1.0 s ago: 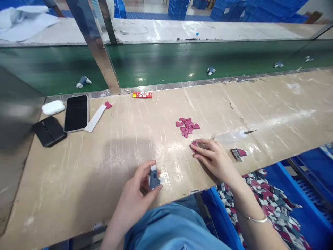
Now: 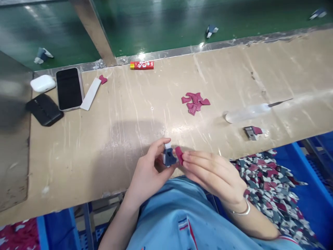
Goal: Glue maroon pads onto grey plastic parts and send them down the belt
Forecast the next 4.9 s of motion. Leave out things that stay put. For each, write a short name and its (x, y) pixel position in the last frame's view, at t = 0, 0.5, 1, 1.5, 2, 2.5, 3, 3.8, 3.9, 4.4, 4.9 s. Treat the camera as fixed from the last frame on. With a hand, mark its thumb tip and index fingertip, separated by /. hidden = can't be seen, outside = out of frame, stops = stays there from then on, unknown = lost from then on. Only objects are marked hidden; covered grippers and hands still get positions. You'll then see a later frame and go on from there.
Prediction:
grey and white plastic part: (169, 156) (165, 154) (162, 156) (161, 157) (156, 162) (156, 160) (160, 155) (166, 153) (168, 154) (185, 141) (228, 129)
maroon pad: (179, 155) (167, 154) (158, 157) (156, 158) (152, 164) (151, 162) (159, 160) (164, 159) (166, 160) (183, 148) (228, 135)
left hand: (174, 164)/(170, 140) (169, 163)/(168, 141) (167, 160)/(155, 143) (169, 160)/(153, 146) (160, 171)/(146, 151) (159, 168)/(147, 149) (162, 163)/(155, 145) (164, 159)/(142, 147) (165, 160)/(144, 149) (169, 150)/(159, 131) (145, 77)/(142, 73)
right hand: (186, 162)/(178, 160) (173, 167)/(164, 166) (173, 165)/(177, 162) (168, 164)/(176, 164) (164, 170)/(171, 172) (163, 169)/(171, 168) (161, 160)/(159, 153) (165, 159)/(166, 150) (166, 158)/(167, 150) (188, 139)/(183, 137) (230, 128)/(220, 128)

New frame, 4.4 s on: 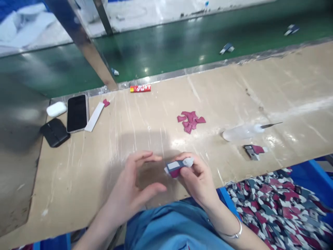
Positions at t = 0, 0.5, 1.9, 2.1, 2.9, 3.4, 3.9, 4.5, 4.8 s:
translucent glue bottle: (242, 132) (242, 132) (242, 132) (242, 132) (267, 131) (202, 159) (176, 171) (167, 177) (163, 182)
grey and white plastic part: (178, 166) (223, 152) (266, 149) (250, 147) hidden hidden hidden hidden hidden
maroon pad: (176, 173) (223, 158) (276, 158) (259, 154) hidden hidden hidden hidden hidden
grey and white plastic part: (227, 49) (227, 49) (202, 47) (203, 42) (181, 103) (151, 175) (153, 169) stops
left hand: (162, 174)/(152, 155) (141, 102)/(139, 99) (197, 55)/(191, 49) (197, 53)/(187, 51) (167, 123)/(152, 105) (164, 177)/(152, 143) (160, 176)/(153, 151) (160, 178)/(153, 152) (157, 179)/(154, 151)
right hand: (180, 165)/(177, 160) (224, 152)/(216, 149) (265, 153)/(261, 138) (257, 149)/(247, 144) (262, 138)/(251, 129) (209, 154)/(187, 149) (180, 173)/(182, 156) (173, 183)/(176, 160) (172, 189)/(175, 168)

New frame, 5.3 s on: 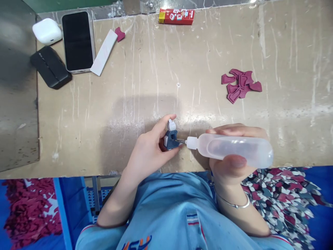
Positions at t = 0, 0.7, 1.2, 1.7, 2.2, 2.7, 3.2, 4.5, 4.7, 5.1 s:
translucent glue bottle: (231, 149) (243, 154) (239, 147) (239, 151) (318, 121) outside stops
maroon pad: hidden hidden hidden hidden hidden hidden (244, 94) (180, 137) (180, 142) (175, 146)
left hand: (177, 147)/(177, 117) (177, 146)/(177, 118) (180, 146)/(178, 118) (180, 145)/(178, 119) (176, 142)/(171, 120) (174, 143)/(171, 122) (177, 146)/(173, 120) (180, 147)/(176, 119) (181, 147)/(176, 119) (187, 154)/(177, 119)
right hand: (232, 160)/(218, 137) (242, 155)/(227, 138) (236, 160)/(227, 127) (226, 156)/(225, 137) (322, 117)/(314, 116) outside/(326, 114) (256, 100)/(246, 98) (187, 147)/(174, 133) (186, 149)/(174, 136) (188, 158)/(174, 141)

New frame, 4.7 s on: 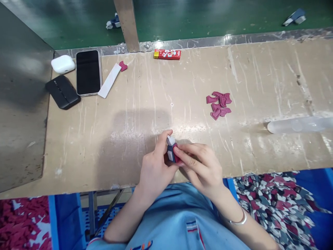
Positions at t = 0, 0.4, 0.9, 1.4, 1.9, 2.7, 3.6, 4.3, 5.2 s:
grey and white plastic part: (171, 150) (173, 154) (177, 157) (178, 158) (178, 158) (183, 155) (257, 149) (251, 136) (223, 149)
maroon pad: (176, 154) (172, 158) (172, 159) (173, 160) (173, 161) (179, 158) hidden (250, 140) (219, 152)
grey and white plastic part: (296, 17) (296, 17) (296, 17) (296, 17) (296, 17) (296, 17) (296, 17) (197, 12) (187, 153)
left hand: (178, 158)/(172, 133) (182, 165)/(172, 135) (186, 165)/(178, 137) (188, 166)/(178, 135) (187, 168)/(180, 134) (186, 161)/(180, 154) (187, 98)/(184, 93) (178, 29)/(178, 13) (164, 152)/(152, 136)
right hand: (182, 160)/(170, 149) (184, 169)/(171, 155) (178, 168)/(188, 157) (181, 168)/(187, 167) (181, 168)/(190, 166) (190, 169)/(192, 144) (267, 153)/(238, 142) (242, 143)/(248, 119) (207, 158)/(215, 133)

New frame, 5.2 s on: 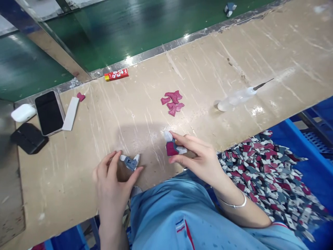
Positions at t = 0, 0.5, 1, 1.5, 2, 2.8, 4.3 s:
translucent glue bottle: (237, 99) (237, 99) (235, 99) (180, 141) (183, 144) (186, 151) (189, 147)
grey and white plastic part: (131, 162) (133, 156) (134, 159) (135, 155) stops
left hand: (138, 163)/(124, 151) (142, 161)/(125, 144) (143, 157)/(131, 143) (149, 159)/(136, 142) (152, 161)/(138, 141) stops
right hand: (164, 157)/(162, 134) (266, 142)/(261, 142) (251, 99)/(231, 95) (172, 145)/(172, 136) (167, 153)/(170, 139) (166, 166)/(167, 148) (165, 159)/(167, 140)

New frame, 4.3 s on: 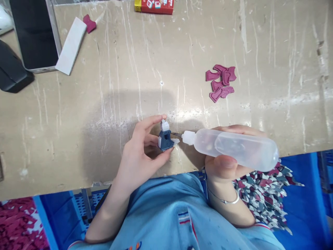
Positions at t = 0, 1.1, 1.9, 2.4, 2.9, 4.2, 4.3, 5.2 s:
translucent glue bottle: (233, 147) (305, 114) stops
grey and white plastic part: (165, 138) (162, 141) (170, 141) (168, 140) (168, 142) (118, 128) (116, 129) (129, 147)
maroon pad: hidden (223, 88) (176, 146) (172, 143) (171, 143) (117, 133) (114, 133) (125, 152)
grey and white plastic part: hidden hidden hidden hidden hidden outside outside (145, 89)
left hand: (169, 148)/(163, 118) (165, 147)/(157, 123) (172, 153)/(165, 122) (171, 152)/(166, 122) (170, 152)/(167, 123) (114, 133)/(116, 116) (109, 130)/(117, 119) (133, 161)/(132, 134)
right hand: (219, 159)/(216, 130) (220, 94)/(217, 88) (188, 161)/(175, 158) (180, 156)/(171, 150) (178, 159)/(169, 154) outside outside (159, 115)/(146, 93)

